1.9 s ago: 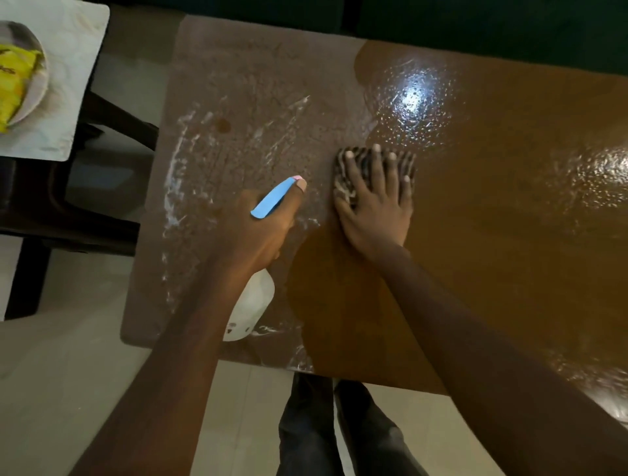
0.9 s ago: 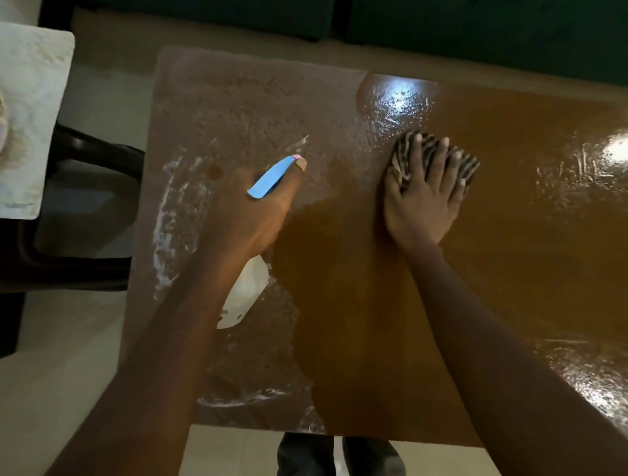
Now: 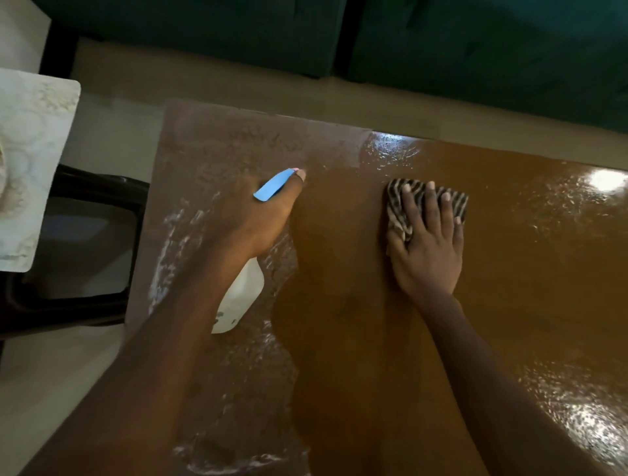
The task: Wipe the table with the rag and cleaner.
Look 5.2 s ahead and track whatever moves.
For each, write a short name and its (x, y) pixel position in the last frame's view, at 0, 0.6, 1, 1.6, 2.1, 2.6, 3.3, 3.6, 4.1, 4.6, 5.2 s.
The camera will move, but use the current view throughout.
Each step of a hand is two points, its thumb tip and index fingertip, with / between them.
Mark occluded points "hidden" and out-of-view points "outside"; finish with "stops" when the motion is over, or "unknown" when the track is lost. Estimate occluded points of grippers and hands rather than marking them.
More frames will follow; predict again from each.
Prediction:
striped black and white rag: (425, 208) (297, 177) (361, 201) (326, 136) (209, 168) (255, 123) (259, 175) (316, 215) (343, 222) (288, 299) (280, 244)
white spray bottle with blue trigger head: (240, 286) (223, 305) (200, 296) (119, 252) (81, 261) (58, 263) (59, 330) (85, 371) (124, 407) (112, 456) (63, 431)
left hand: (303, 167)/(284, 212) (239, 172)/(243, 219) (239, 166)/(241, 212) (151, 119)/(163, 167) (109, 129)/(125, 179) (93, 128)/(101, 182) (109, 200)/(120, 241) (164, 253)/(161, 291) (183, 279)/(182, 313) (162, 309)/(170, 343) (95, 294)/(110, 323)
right hand: (392, 229)/(408, 190) (273, 207)/(272, 166) (336, 228)/(343, 186) (290, 151)/(312, 116) (197, 210)/(186, 170) (224, 143)/(237, 103) (243, 204)/(243, 161) (295, 241)/(301, 202) (304, 234)/(328, 199) (273, 340)/(270, 291) (244, 264)/(261, 222)

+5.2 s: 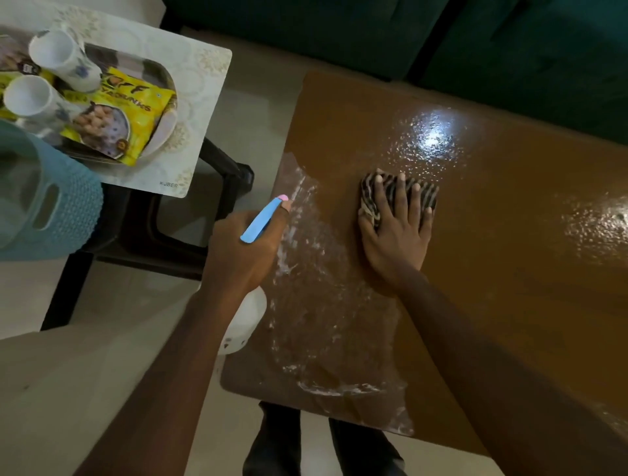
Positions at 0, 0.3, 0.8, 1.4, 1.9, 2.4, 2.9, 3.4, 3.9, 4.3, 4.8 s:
striped black and white rag: (397, 199) (295, 169) (288, 198) (434, 289) (362, 286) (445, 302) (470, 368) (379, 400) (360, 393) (401, 389) (318, 381)
white spray bottle with blue trigger head: (244, 310) (205, 300) (196, 299) (260, 366) (253, 378) (247, 412) (264, 458) outside outside (178, 462) (155, 460)
left hand: (283, 203)/(278, 235) (232, 187)/(233, 231) (230, 190)/(229, 230) (335, 275)/(315, 300) (324, 286)/(308, 309) (346, 336)/(319, 352) (391, 421)/(350, 437) (332, 410)/(308, 437) (294, 407)/(274, 415) (276, 387)/(242, 413) (241, 372)/(229, 387)
right hand: (363, 215)/(381, 180) (268, 200)/(269, 165) (279, 233)/(270, 197) (416, 315)/(418, 274) (336, 319)/(341, 278) (403, 308)/(432, 280) (440, 383)/(454, 344) (354, 438)/(364, 394) (328, 415)/(344, 374) (361, 387)/(393, 362) (292, 419)/(302, 373)

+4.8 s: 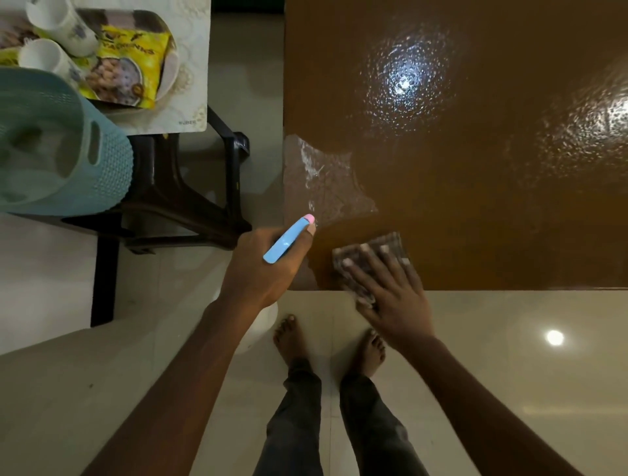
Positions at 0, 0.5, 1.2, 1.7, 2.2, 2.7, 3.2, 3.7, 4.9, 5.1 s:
striped black and white rag: (370, 263) (413, 203) (385, 194) (313, 125) (311, 137) (297, 191) (315, 204) (357, 272) (377, 249) (395, 254)
white spray bottle with blue trigger head: (258, 317) (254, 291) (257, 274) (235, 270) (238, 287) (248, 331) (259, 386) (259, 379) (292, 327) (302, 325)
left hand: (311, 227)/(301, 256) (314, 209)/(297, 239) (292, 186)/(289, 205) (248, 173)/(252, 198) (249, 188)/(254, 213) (267, 238)/(268, 259) (274, 302)/(274, 325) (260, 295)/(265, 303) (309, 237)/(308, 249) (321, 236)/(318, 244)
right hand: (355, 301)/(354, 260) (382, 222)/(400, 188) (368, 225)/(376, 187) (295, 153)/(303, 118) (318, 173)/(309, 139) (297, 223)/(286, 188) (298, 217)/(297, 183) (370, 298)/(348, 264) (346, 275)/(345, 236) (379, 288)/(369, 250)

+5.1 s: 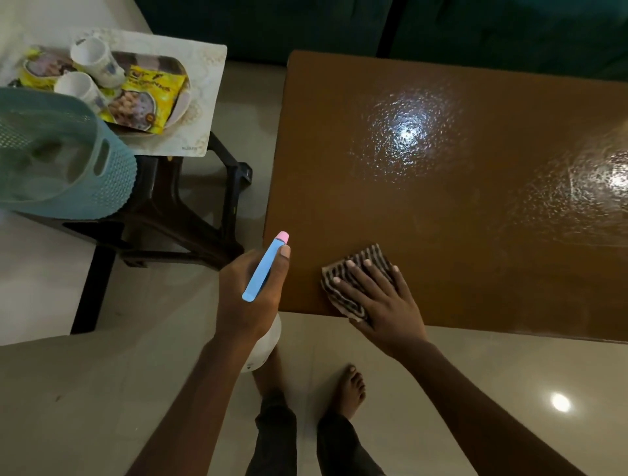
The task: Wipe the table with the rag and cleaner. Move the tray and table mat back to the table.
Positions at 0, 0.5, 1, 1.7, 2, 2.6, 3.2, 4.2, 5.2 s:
striped black and white rag: (357, 279) (415, 259) (395, 263) (366, 272) (359, 275) stops
white spray bottle with blue trigger head: (263, 339) (283, 310) (293, 286) (293, 272) (282, 275) stops
left hand: (283, 252)/(284, 261) (297, 230)/(296, 245) (291, 218)/(294, 234) (325, 271)/(288, 237) (251, 311)/(234, 245) outside unknown
right hand: (349, 315)/(342, 276) (377, 264)/(402, 239) (371, 285)/(384, 251) (339, 311)/(345, 266) (364, 296)/(372, 251) (125, 219)/(192, 46) unknown

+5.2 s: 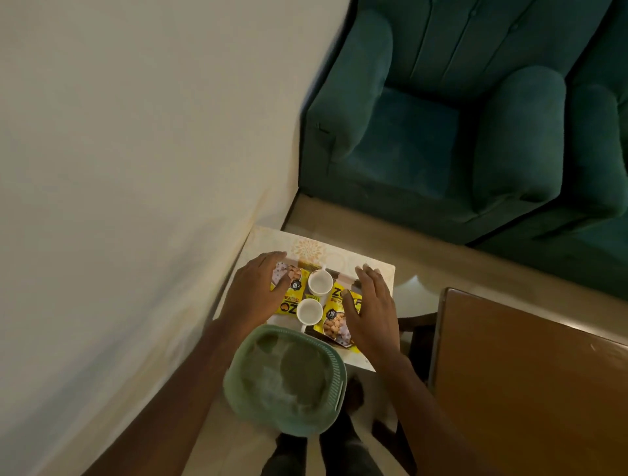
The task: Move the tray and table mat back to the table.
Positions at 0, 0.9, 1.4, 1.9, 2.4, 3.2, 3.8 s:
tray with two mugs and yellow snack packets: (312, 299) (313, 302) (325, 295) (387, 309) (469, 362) (496, 385) (476, 387)
left hand: (288, 274)/(283, 252) (281, 290)/(259, 270) (289, 283)/(267, 254) (349, 292)/(331, 260) (432, 349)/(410, 316) (460, 372)/(439, 338) (410, 348)/(401, 323)
right hand: (346, 290)/(358, 268) (355, 303)/(369, 292) (368, 297)/(383, 286) (443, 322)/(453, 311) (531, 373)/(539, 362) (556, 398)/(565, 388) (468, 353)/(461, 346)

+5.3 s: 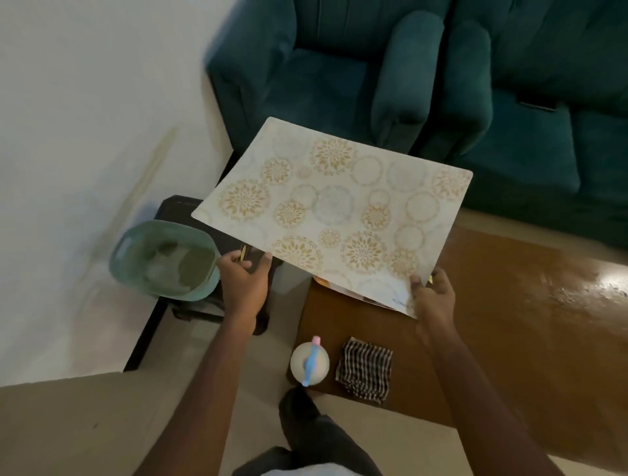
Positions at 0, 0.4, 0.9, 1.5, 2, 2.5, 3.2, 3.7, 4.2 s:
white table mat with gold floral pattern: (334, 208) (395, 267) (548, 353) (593, 366) (527, 341) (535, 333) (529, 325) stops
left hand: (269, 251)/(243, 250) (317, 322)/(316, 320) (506, 430)/(496, 414) (572, 429)/(566, 418) (507, 382)/(492, 376) (504, 358)/(473, 332) (511, 337)/(480, 307) stops
right hand: (414, 276)/(417, 266) (510, 371)/(514, 361) outside outside (623, 393)/(617, 385) (607, 366)/(624, 352) (570, 342)/(584, 325) stops

